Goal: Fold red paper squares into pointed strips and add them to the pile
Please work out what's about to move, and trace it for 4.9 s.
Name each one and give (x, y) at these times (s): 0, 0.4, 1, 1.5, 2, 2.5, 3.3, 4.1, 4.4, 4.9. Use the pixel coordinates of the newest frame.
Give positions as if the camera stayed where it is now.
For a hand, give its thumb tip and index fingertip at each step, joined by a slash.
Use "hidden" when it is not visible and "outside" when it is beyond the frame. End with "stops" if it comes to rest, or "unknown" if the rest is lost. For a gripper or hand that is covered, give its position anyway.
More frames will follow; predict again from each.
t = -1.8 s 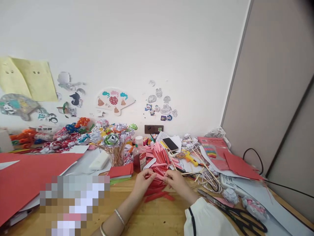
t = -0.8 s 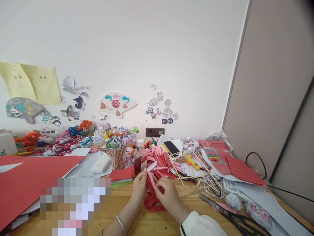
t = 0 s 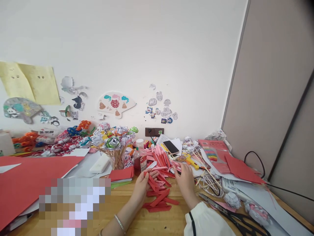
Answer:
pink folded paper strip: (176, 167) (178, 176) stops
left hand: (150, 172)/(151, 170) (154, 173)/(154, 172) (157, 176)/(156, 182) (159, 182)/(157, 181) (159, 183)/(156, 183) (157, 179)/(153, 181) (156, 180)/(155, 180) (157, 178)/(156, 180) (155, 176)/(158, 174) (153, 173)/(155, 175)
right hand: (176, 168)/(176, 166) (155, 182)/(154, 187) (158, 181)/(158, 189) (159, 183)/(158, 189) (158, 183)/(160, 191) (160, 185)/(155, 186) (160, 184)/(157, 183) (161, 183)/(159, 189) (161, 182)/(161, 188) (157, 183)/(157, 188)

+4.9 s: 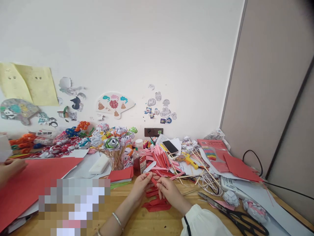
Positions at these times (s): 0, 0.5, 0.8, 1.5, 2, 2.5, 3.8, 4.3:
bunch of red folded paper strips: (156, 199) (156, 196) (156, 191) (151, 191) (152, 189) (149, 189) (144, 185) (151, 183)
left hand: (153, 173)/(155, 175) (149, 170)/(149, 174) (158, 178)/(153, 183) (154, 176)/(153, 177) (154, 173)/(151, 179) (150, 175)/(149, 175) (149, 169)/(148, 174) (159, 178)/(154, 182)
right hand: (157, 183)/(156, 188) (159, 191)/(158, 192) (161, 178)/(161, 187) (158, 188)/(152, 178) (158, 184)/(156, 186) (166, 191)/(163, 192) (158, 198)/(156, 204) (158, 181)/(157, 186)

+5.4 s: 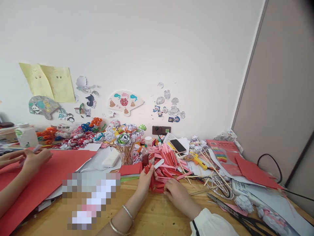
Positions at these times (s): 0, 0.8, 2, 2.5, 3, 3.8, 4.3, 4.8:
bunch of red folded paper strips: (151, 177) (155, 178) (157, 178) (158, 179) (157, 179) (153, 179) (154, 179) (156, 180)
left hand: (155, 165)/(154, 172) (159, 168)/(157, 174) (167, 175)/(163, 179) (166, 175)/(162, 178) (166, 177)/(162, 178) (162, 172)/(159, 176) (164, 171)/(159, 177) (163, 171)/(159, 178)
right hand: (166, 191)/(165, 194) (164, 184)/(163, 182) (166, 176)/(165, 178) (167, 177)/(165, 181) (167, 180)/(162, 185) (168, 187)/(161, 175) (167, 182)/(162, 179) (164, 183)/(161, 183)

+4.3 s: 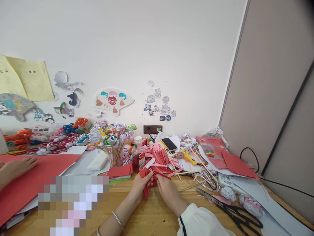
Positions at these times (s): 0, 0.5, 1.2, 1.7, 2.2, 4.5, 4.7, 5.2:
bunch of red folded paper strips: (145, 180) (147, 180) (140, 177) (147, 177) (143, 177) (157, 169) (158, 170) (162, 169)
left hand: (155, 171)/(151, 177) (154, 171)/(150, 178) (149, 167)/(146, 171) (155, 173)/(156, 173) (149, 167)/(149, 171) unknown
right hand: (159, 181)/(153, 179) (156, 183)/(152, 183) (173, 174)/(170, 176) (159, 175)/(159, 177) (166, 178)/(163, 178) (165, 173)/(160, 170) (163, 175)/(160, 170) (157, 170)/(159, 162)

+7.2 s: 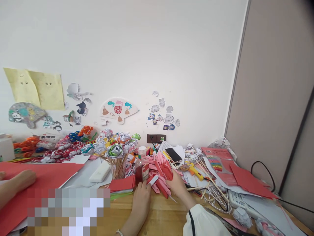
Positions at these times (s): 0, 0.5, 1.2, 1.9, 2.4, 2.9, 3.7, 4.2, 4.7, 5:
bunch of red folded paper strips: (167, 170) (155, 166) (159, 173) stops
white folded paper strip: (154, 180) (154, 180) (160, 191) hidden hidden hidden hidden hidden hidden hidden
red paper square: (122, 184) (122, 184) (122, 184) (122, 184) (127, 182) (128, 181) (151, 198) (170, 211) (169, 214) (170, 214)
left hand: (146, 190)/(151, 184) (147, 191)/(152, 184) (159, 197)/(166, 191) (138, 186)/(143, 186) (124, 186)/(124, 189) (125, 180)/(125, 183) (149, 188)/(150, 191) (176, 232)/(177, 232) (174, 235)/(178, 223) (173, 235)/(179, 220)
right hand: (168, 180)/(166, 173) (153, 161)/(158, 153) (155, 182)/(158, 182) (166, 160)/(164, 153) (155, 199)/(150, 198) (170, 171)/(164, 169) (163, 195)/(159, 183) (182, 218)/(180, 222) (181, 214)/(181, 219) (178, 217)/(177, 214)

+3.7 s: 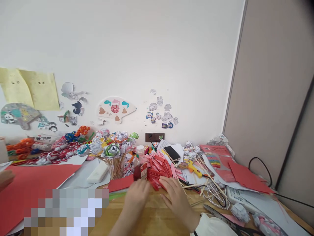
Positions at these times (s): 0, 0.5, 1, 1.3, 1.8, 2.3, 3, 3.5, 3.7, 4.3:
red paper square: (150, 197) (169, 210) (168, 213) (168, 213) (167, 213) (169, 213) (159, 207) (163, 209) (160, 210) (167, 209)
left hand: (148, 187)/(149, 190) (175, 230)/(176, 229) (173, 233)/(177, 220) (173, 233)/(178, 217) outside/(176, 218) outside/(176, 220) outside/(161, 211) (154, 212)/(159, 203) (167, 208)/(170, 210) (168, 216)/(171, 227)
right hand: (162, 193)/(158, 182) (181, 215)/(179, 219) (180, 212)/(180, 216) (177, 214)/(176, 212) (176, 214)/(176, 214) (178, 217)/(176, 214) (173, 227)/(166, 213) (173, 223)/(167, 218) (174, 220)/(168, 215) (180, 216)/(171, 219)

